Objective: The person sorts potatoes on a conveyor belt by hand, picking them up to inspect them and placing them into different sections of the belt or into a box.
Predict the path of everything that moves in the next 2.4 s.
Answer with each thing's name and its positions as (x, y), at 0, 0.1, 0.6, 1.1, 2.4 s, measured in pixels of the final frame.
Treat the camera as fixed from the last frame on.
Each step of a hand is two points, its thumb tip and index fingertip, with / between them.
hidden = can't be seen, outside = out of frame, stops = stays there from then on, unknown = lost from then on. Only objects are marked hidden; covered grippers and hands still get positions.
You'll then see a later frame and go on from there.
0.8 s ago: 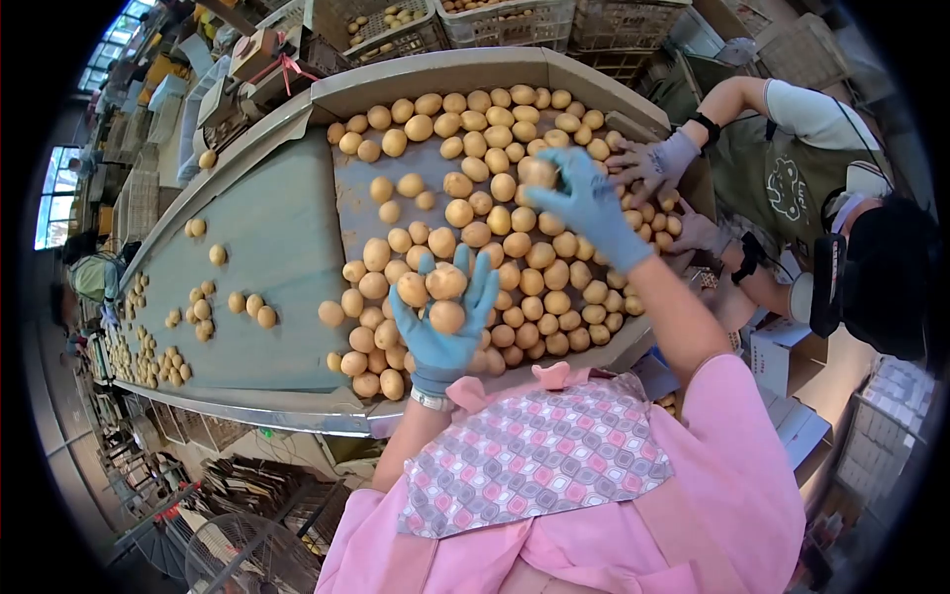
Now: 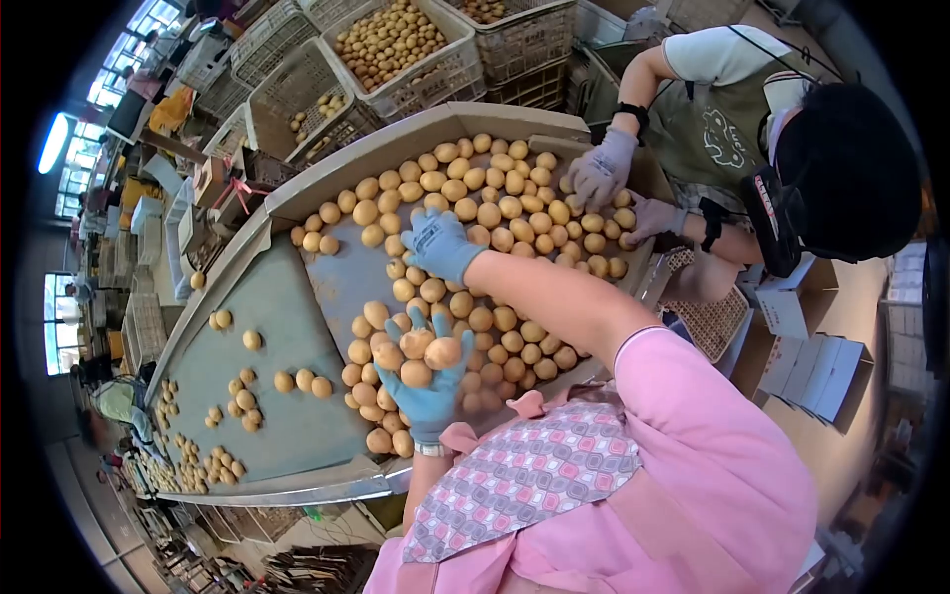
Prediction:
handful of potatoes: (416, 355) (415, 354) (424, 372) (417, 367) (395, 426)
yellow potato: (444, 352) (442, 354) (450, 378) (441, 369) (421, 434)
yellow potato: hidden hidden (451, 270) (421, 323) (392, 390)
left hand: (412, 358)/(397, 323) (389, 360)/(398, 318) (384, 374)/(402, 334) (402, 382)/(405, 327) (358, 437)/(361, 399)
right hand: (411, 257)/(412, 241) (407, 262)/(404, 251) (432, 252)/(424, 258) (422, 333)/(405, 304) (477, 370)/(468, 361)

